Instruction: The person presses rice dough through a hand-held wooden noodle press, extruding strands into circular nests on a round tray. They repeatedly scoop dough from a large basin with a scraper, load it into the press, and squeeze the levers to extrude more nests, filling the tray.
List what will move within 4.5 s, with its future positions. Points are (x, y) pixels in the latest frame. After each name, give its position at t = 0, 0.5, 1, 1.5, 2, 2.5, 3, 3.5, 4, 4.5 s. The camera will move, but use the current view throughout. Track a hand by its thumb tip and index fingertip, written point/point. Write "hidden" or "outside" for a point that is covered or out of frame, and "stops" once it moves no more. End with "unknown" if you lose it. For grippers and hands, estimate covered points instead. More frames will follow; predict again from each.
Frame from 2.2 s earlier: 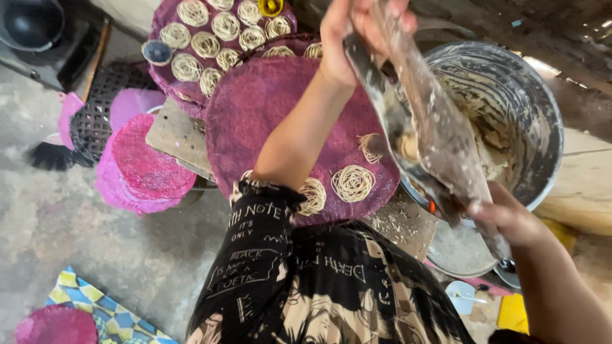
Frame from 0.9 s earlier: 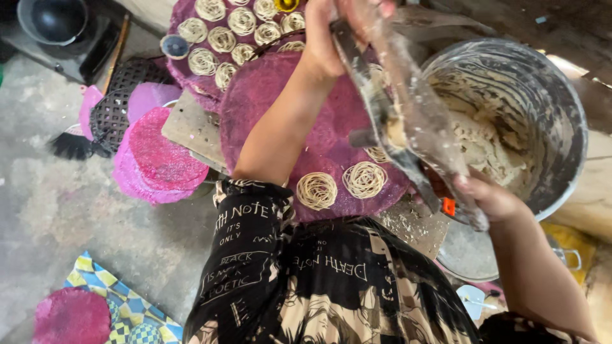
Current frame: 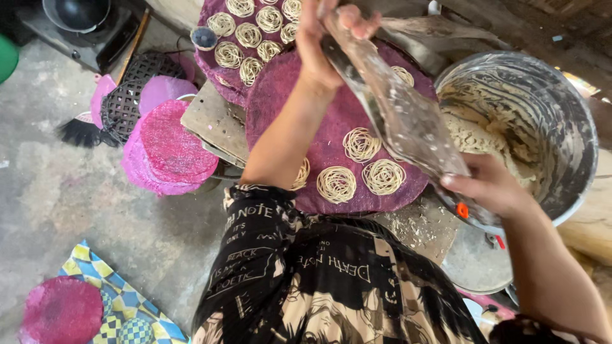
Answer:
wooden press plunger half: (406, 119) (409, 133) (395, 99) (363, 108) (353, 106) (356, 127) (306, 102) (286, 100) (278, 113) (316, 115)
wooden press half with metal barrel: (380, 124) (386, 143) (369, 126) (341, 122) (330, 119) (337, 140) (290, 120) (271, 115) (262, 128) (299, 130)
left hand: outside (326, 9)/(367, 2) outside/(316, 3) (241, 10)/(271, 7) outside/(258, 5) (250, 24)/(285, 9) (168, 3)/(205, 18) outside/(167, 9) (120, 16)/(151, 3) (177, 1)/outside
right hand: (447, 183)/(440, 179) (458, 194)/(441, 189) (448, 153)/(424, 163) (419, 154)/(416, 169) (410, 154)/(414, 163) (412, 176)/(406, 184) (363, 130)/(364, 152) (362, 136)/(364, 150) (347, 148)/(346, 142) (382, 153)/(377, 157)

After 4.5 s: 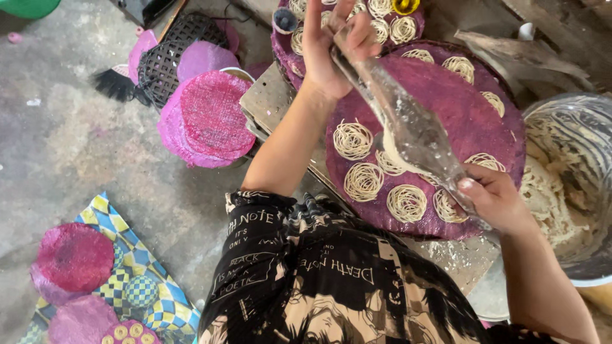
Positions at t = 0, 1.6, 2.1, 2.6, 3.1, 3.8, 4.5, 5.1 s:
wooden press plunger half: (413, 134) outside (512, 195) (561, 207) (574, 219) (559, 243) (512, 254) (495, 233)
wooden press half with metal barrel: (390, 145) (583, 212) (529, 194) (479, 162) (480, 167) (456, 182) (590, 227) (575, 186)
wooden-handled dough spatula: hidden outside (590, 266) (564, 251) (551, 224) (549, 229) outside outside
left hand: outside outside (538, 217)/(549, 179) (484, 191)/(487, 150) (489, 198)/(492, 161) (467, 192)/(502, 162) (566, 227)/(594, 212) (559, 190)/(568, 180)
right hand: (461, 182)/(449, 182) outside (491, 226)/(493, 221) (589, 282)/(581, 282) (558, 244)/(554, 246) (564, 251)/(561, 250) outside outside

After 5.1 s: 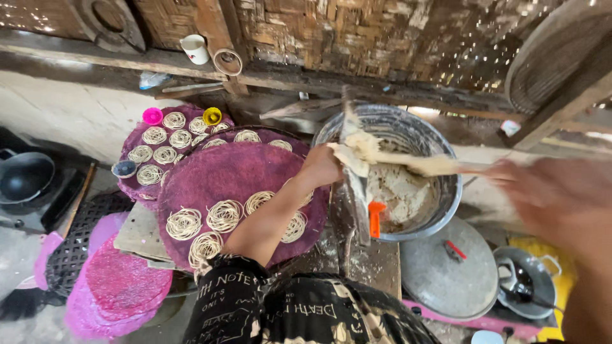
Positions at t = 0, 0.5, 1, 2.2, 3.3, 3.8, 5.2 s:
wooden press plunger half: (342, 222) (349, 222) (352, 215) (347, 213) (373, 199) (374, 209) (361, 207)
wooden press half with metal barrel: (356, 161) (377, 174) (340, 150) (357, 159) (383, 149) (392, 158) (367, 140)
wooden-handled dough spatula: (435, 166) (423, 179) (413, 166) (442, 165) (412, 159) (432, 143) (430, 178)
left hand: (349, 168)/(351, 159) (364, 179)/(364, 173) (351, 165)/(358, 146) (351, 161)/(353, 152) (375, 155)/(373, 143) (375, 158)/(380, 147) (377, 154)/(380, 141)
right hand: (497, 177)/(488, 169) (449, 186)/(429, 169) (439, 186)/(448, 173) (513, 185)/(517, 162) (431, 188)/(429, 179) (457, 177)/(466, 171) (450, 203)/(450, 193)

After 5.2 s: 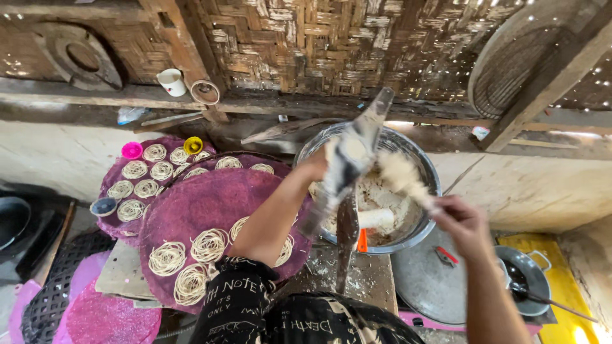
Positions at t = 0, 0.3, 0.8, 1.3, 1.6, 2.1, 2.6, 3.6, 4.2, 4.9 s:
wooden press plunger half: (348, 225) (357, 226) (362, 226) (335, 225) (333, 230) (350, 234) (343, 228) (345, 230) (269, 220) outside
wooden press half with metal barrel: (347, 158) (393, 178) (398, 176) (362, 173) (357, 174) (386, 194) (360, 173) (231, 219) (259, 241) outside
wooden-handled dough spatula: (413, 189) (447, 174) (480, 185) (434, 180) (439, 178) (396, 158) (421, 166) hidden (374, 224) (374, 224)
round tray with purple mesh liner: (226, 229) (226, 229) (226, 229) (226, 229) (226, 229) (226, 229) (226, 229) (226, 229) (226, 229) (246, 221)
left hand: (359, 171)/(360, 158) (384, 186)/(380, 176) (385, 186)/(384, 166) (351, 175)/(350, 161) (347, 178)/(345, 165) (373, 202)/(368, 182) (354, 179)/(349, 166) (256, 236)/(246, 182) (274, 263)/(263, 242) outside/(77, 336)
right hand: (435, 212)/(434, 202) (488, 206)/(486, 193) (516, 223)/(508, 215) (462, 209)/(463, 204) (465, 208)/(465, 203) (413, 193)/(418, 184) (436, 204)/(437, 197) (387, 233)/(327, 226) (291, 284)/(285, 233) (305, 167)/(307, 175)

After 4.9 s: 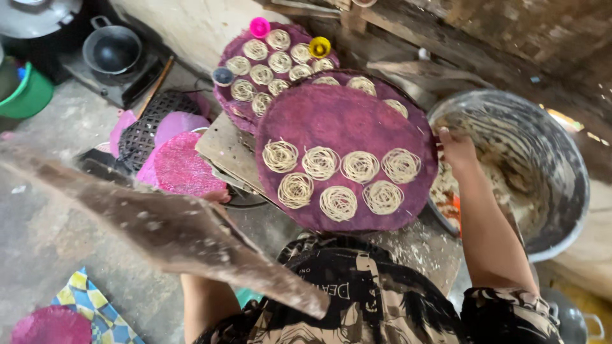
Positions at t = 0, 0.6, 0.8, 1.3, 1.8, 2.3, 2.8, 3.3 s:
wooden press plunger half: (172, 229) (171, 233) (182, 228) (246, 205) (486, 184) (481, 167) (456, 178) (453, 180)
wooden press half with metal barrel: (206, 205) (207, 208) (227, 216) (305, 212) (398, 207) (422, 184) (410, 183) (407, 174)
round tray with purple mesh liner: (346, 151) (362, 157) (365, 147) (356, 149) stops
left hand: (204, 228)/(212, 196) (207, 215)/(211, 188) (222, 213)/(227, 189) (280, 216)/(287, 194) (373, 174)/(424, 106) (407, 83)/(433, 67) (370, 75)/(395, 85) (368, 67)/(390, 80)
right hand: (441, 126)/(434, 135) (442, 131)/(448, 137) (449, 172)/(445, 177) (415, 251)/(399, 251) (505, 307)/(427, 252) (519, 245)/(449, 223) (505, 261)/(461, 228) (502, 282)/(473, 247)

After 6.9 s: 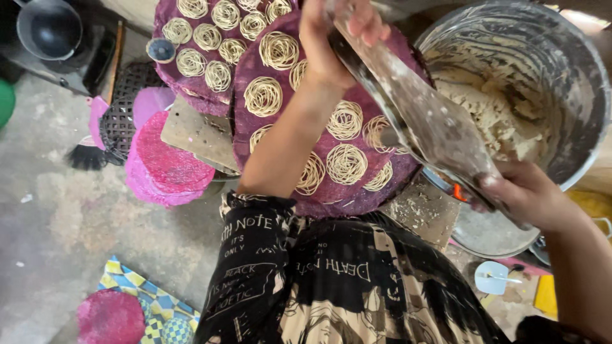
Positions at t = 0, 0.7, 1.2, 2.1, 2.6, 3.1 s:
wooden press plunger half: (432, 124) (427, 141) (444, 65) (434, 54) (423, 81) (481, 38)
wooden press half with metal barrel: (404, 136) (401, 146) (413, 76) (403, 66) (399, 91) (449, 52)
left hand: outside/(344, 18) (327, 6)/(369, 5) outside outside outside (461, 67)/(462, 19)
right hand: (485, 183)/(480, 194) (468, 193)/(459, 202) (492, 104)/(471, 123) (486, 100)/(485, 108) (471, 122)/(468, 126) (510, 103)/(477, 125)

